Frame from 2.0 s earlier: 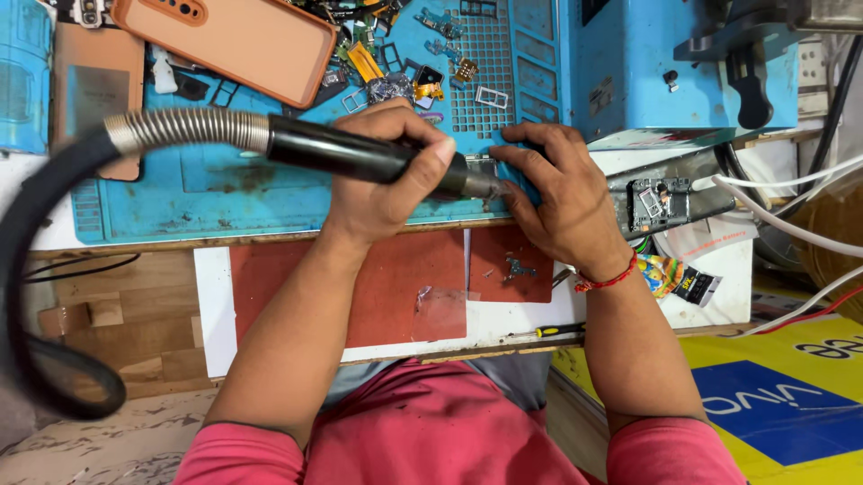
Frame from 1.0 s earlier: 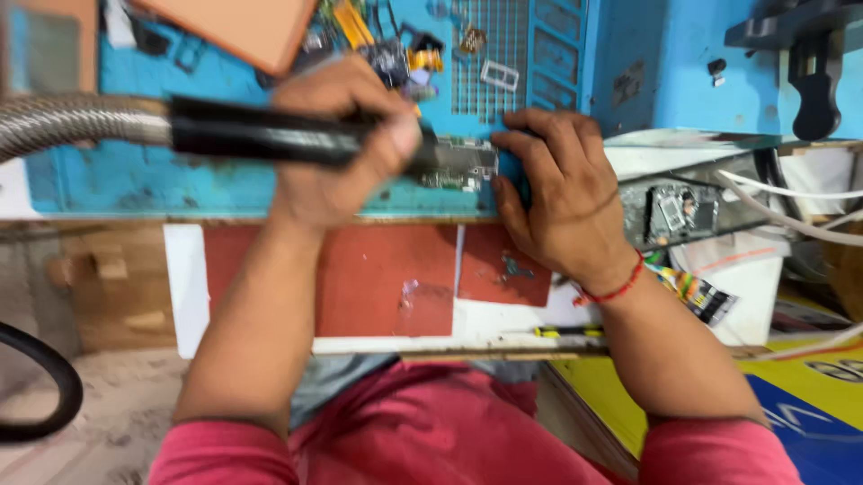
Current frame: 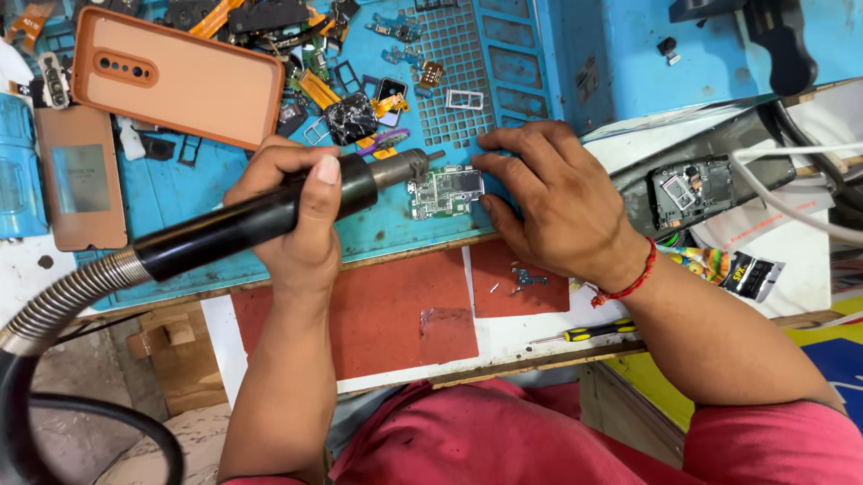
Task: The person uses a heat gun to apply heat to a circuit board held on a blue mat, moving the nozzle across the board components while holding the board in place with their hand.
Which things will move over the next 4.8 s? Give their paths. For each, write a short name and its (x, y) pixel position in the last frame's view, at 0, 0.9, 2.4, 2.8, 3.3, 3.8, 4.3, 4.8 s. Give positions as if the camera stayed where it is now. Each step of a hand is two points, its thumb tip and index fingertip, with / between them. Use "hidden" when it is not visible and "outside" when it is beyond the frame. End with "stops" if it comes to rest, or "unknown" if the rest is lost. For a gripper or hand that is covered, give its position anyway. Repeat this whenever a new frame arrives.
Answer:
black hot air gun with hose: (236, 228) (267, 245) (247, 252) (234, 243) (246, 236) (272, 241) (276, 240) (277, 265)
left hand: (345, 174)/(347, 175) (380, 218)/(373, 192) (348, 202)/(348, 188) (333, 187)/(336, 177) (354, 184)/(353, 178) (378, 204)/(374, 185) (376, 200)/(372, 188) (389, 235)/(378, 204)

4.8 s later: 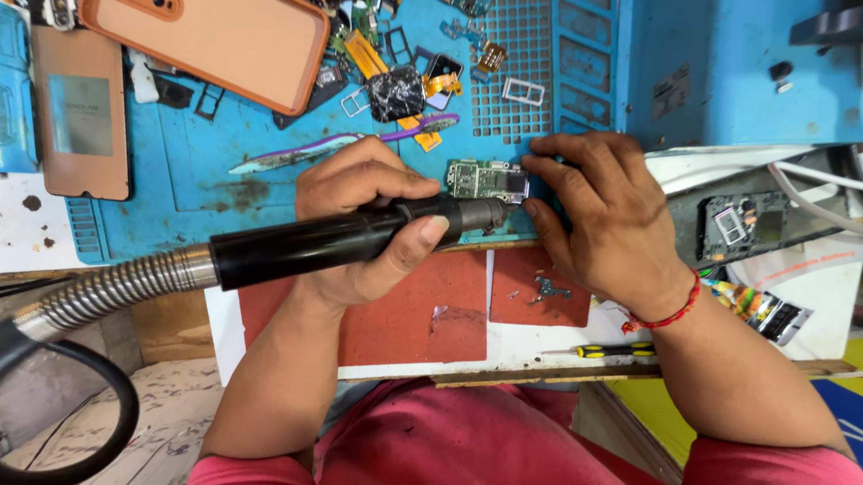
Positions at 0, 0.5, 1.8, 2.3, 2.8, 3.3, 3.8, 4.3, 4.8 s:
black hot air gun with hose: (310, 245) (304, 244) (307, 247) (299, 248) (304, 239) (300, 233) (303, 226) (294, 224) (295, 220)
left hand: (436, 230)/(424, 193) (432, 234)/(423, 195) (436, 237)/(426, 197) (427, 222)/(415, 187) (433, 225)/(423, 185) (434, 209)/(419, 178) (437, 205)/(418, 176) (428, 192)/(410, 161) (428, 194)/(411, 169)

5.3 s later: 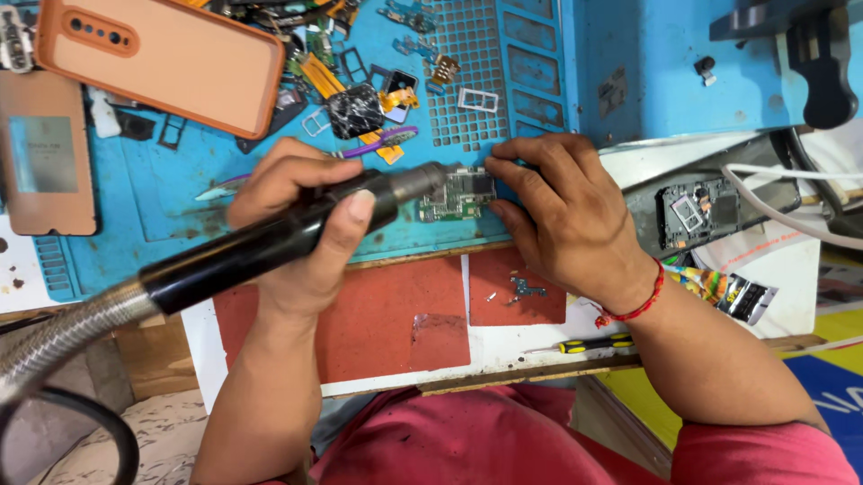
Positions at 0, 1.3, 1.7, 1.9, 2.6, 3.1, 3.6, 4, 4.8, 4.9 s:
black hot air gun with hose: (245, 253) (232, 257) (263, 258) (267, 274) (242, 256) (245, 253) (265, 261) (278, 273) (276, 280) (241, 259)
left hand: (378, 212)/(361, 181) (366, 210)/(356, 187) (393, 221)/(378, 190) (393, 248)/(383, 210) (377, 211)/(365, 185) (373, 208)/(357, 175) (399, 219)/(376, 185) (402, 235)/(383, 194) (405, 249)/(387, 209) (376, 215)/(358, 182)

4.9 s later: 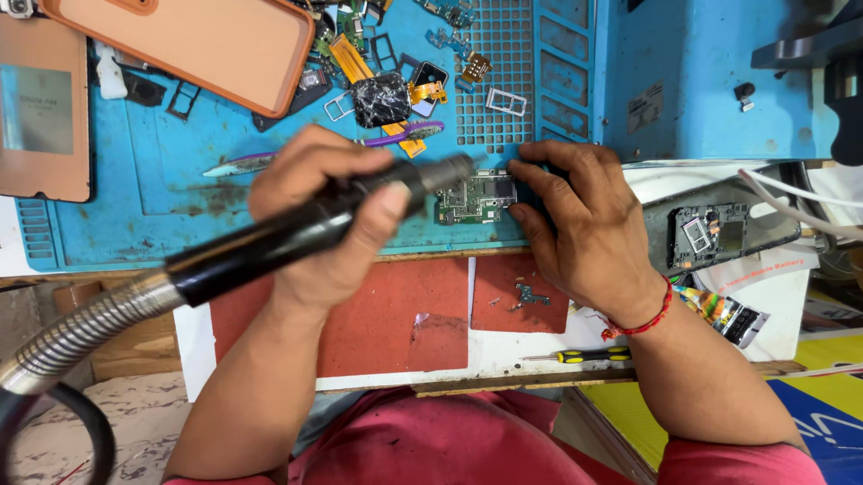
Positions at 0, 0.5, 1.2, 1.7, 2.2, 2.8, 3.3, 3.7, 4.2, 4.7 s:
black hot air gun with hose: (272, 242) (283, 249) (304, 273) (316, 272) (307, 267) (312, 286) (315, 273) (302, 253) (320, 269) (310, 273)
left hand: (414, 210)/(395, 175) (416, 216)/(398, 182) (441, 252)/(422, 208) (447, 254)/(426, 212) (445, 248)/(426, 203) (444, 249)/(422, 207) (447, 248)/(427, 195) (440, 227)/(416, 187) (454, 243)/(428, 193) (443, 237)/(415, 193)

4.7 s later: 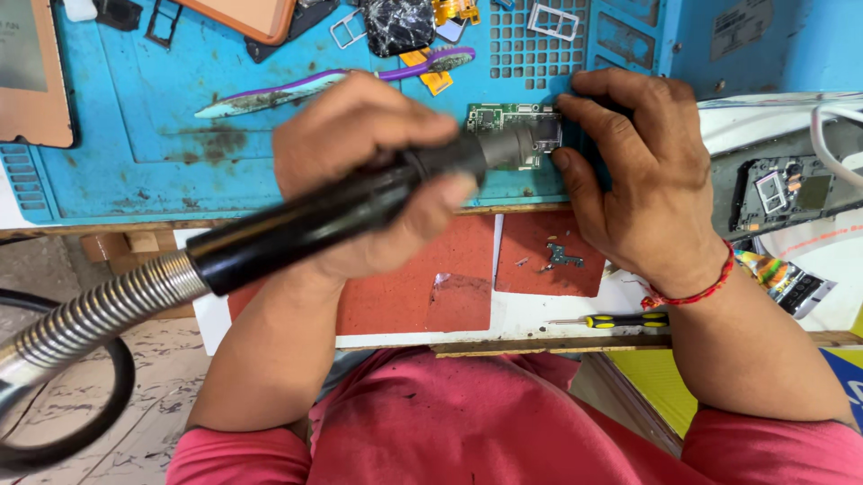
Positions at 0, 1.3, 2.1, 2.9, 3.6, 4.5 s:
black hot air gun with hose: (310, 222) (309, 220) (306, 218) (291, 200) (279, 195) (305, 189)
left hand: (468, 183)/(435, 130) (467, 195)/(444, 138) (460, 202)/(443, 146) (451, 173)/(431, 126) (439, 167)/(419, 115) (459, 204)/(452, 141)

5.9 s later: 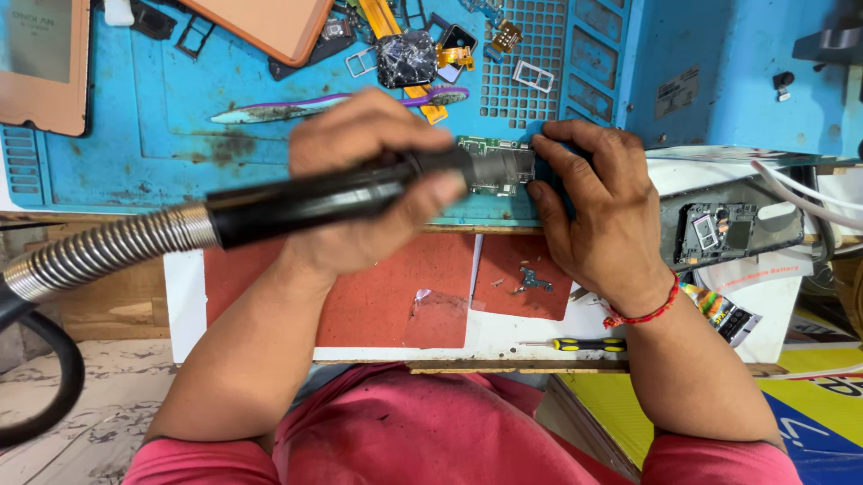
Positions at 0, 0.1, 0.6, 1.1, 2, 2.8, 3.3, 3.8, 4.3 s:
black hot air gun with hose: (314, 199) (290, 180) (298, 183) (294, 183) (309, 201) (305, 196) (290, 186) (308, 189) (323, 208)
left hand: (454, 180)/(439, 136) (426, 147)/(412, 113) (448, 169)/(427, 136) (443, 169)/(428, 131) (455, 187)/(434, 148) (451, 178)/(429, 140) (421, 142)/(405, 113) (445, 175)/(428, 147) (453, 193)/(436, 153)

